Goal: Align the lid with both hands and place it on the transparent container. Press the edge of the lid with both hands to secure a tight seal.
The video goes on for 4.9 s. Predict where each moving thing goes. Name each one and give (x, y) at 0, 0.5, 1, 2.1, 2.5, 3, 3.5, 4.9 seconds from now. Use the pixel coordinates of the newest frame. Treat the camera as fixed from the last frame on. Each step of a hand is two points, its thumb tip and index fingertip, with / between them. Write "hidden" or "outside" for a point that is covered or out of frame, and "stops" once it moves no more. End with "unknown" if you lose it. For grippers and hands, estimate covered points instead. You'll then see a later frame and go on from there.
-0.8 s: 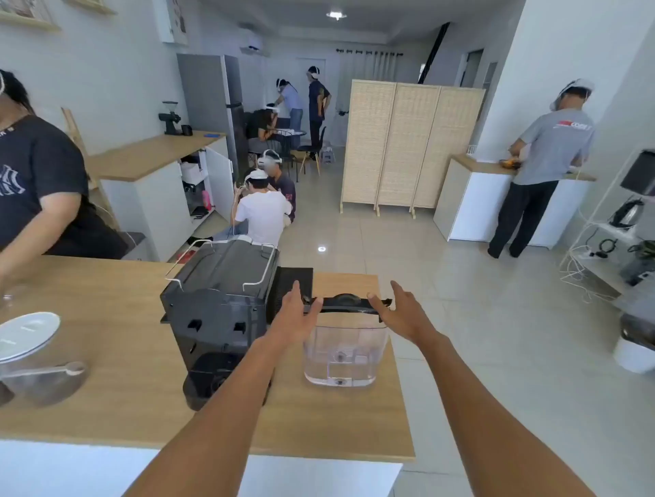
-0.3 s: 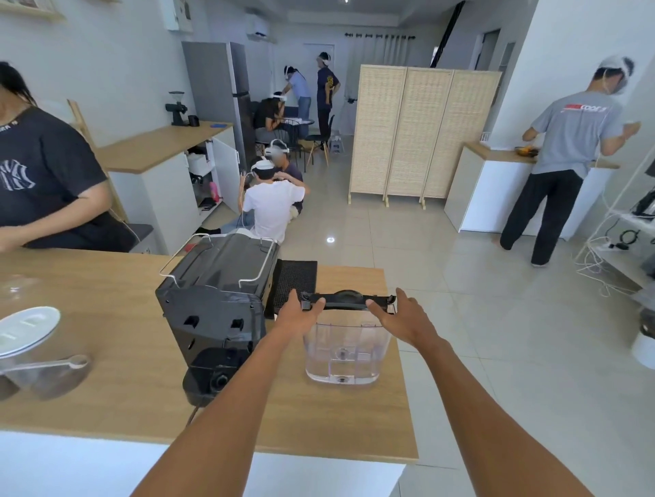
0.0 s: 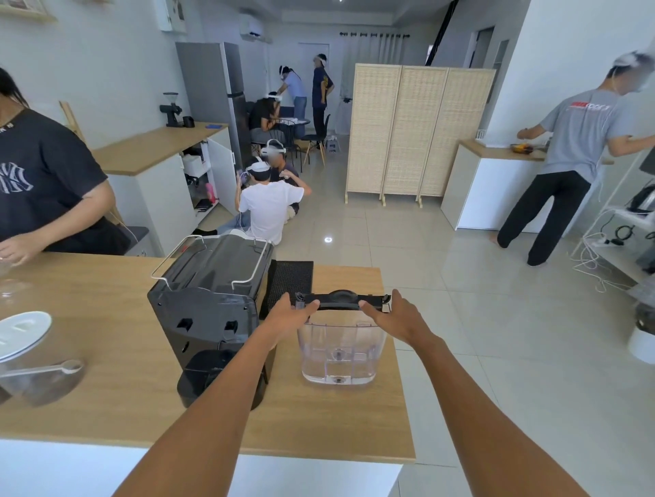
left hand: (319, 297)/(285, 291) (319, 307)/(297, 287) (320, 309)/(297, 288) (321, 305)/(300, 286) (315, 306)/(298, 292) (301, 281)/(300, 295) (305, 283)/(301, 284) (311, 316)/(305, 293)
right hand: (358, 300)/(389, 297) (361, 308)/(391, 285) (360, 310)/(375, 297) (364, 306)/(389, 287) (364, 307)/(390, 294) (384, 283)/(374, 291) (377, 283)/(377, 279) (374, 314)/(381, 296)

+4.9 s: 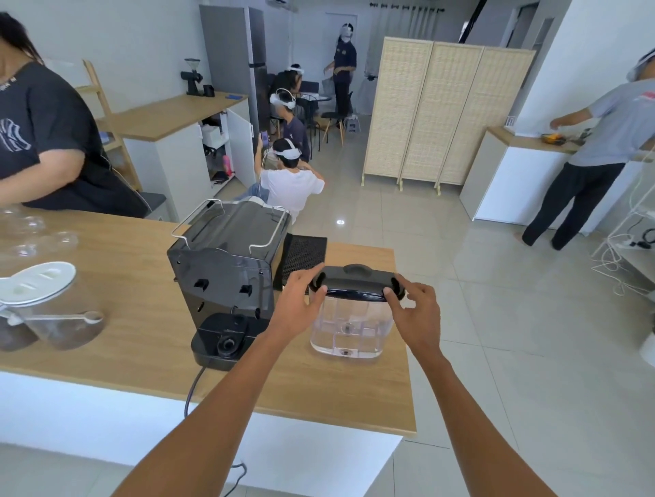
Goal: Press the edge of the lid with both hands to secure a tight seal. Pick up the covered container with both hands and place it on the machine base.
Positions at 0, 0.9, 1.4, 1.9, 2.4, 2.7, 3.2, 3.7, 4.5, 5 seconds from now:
black tank lid with handle: (356, 282) (355, 280) (326, 254) (245, 248) (228, 257) (225, 261) (230, 278) stops
transparent water container: (350, 326) (348, 319) (309, 314) (212, 300) (195, 301) (193, 303) (200, 315) (199, 316) (199, 317) (213, 318)
left hand: (324, 287)/(320, 264) (329, 303)/(311, 259) (283, 301)/(257, 229) (191, 284)/(165, 219) (180, 284)/(154, 231) (174, 285)/(154, 235) (181, 301)/(164, 255) (182, 303)/(162, 256) (182, 305)/(155, 261) (170, 332)/(151, 296)
right hand: (387, 290)/(396, 273) (366, 314)/(393, 270) (342, 303)/(378, 243) (246, 291)/(288, 234) (223, 290)/(268, 241) (222, 292)/(267, 246) (225, 305)/(268, 263) (227, 304)/(270, 266) (223, 305)/(268, 267) (242, 327)/(289, 299)

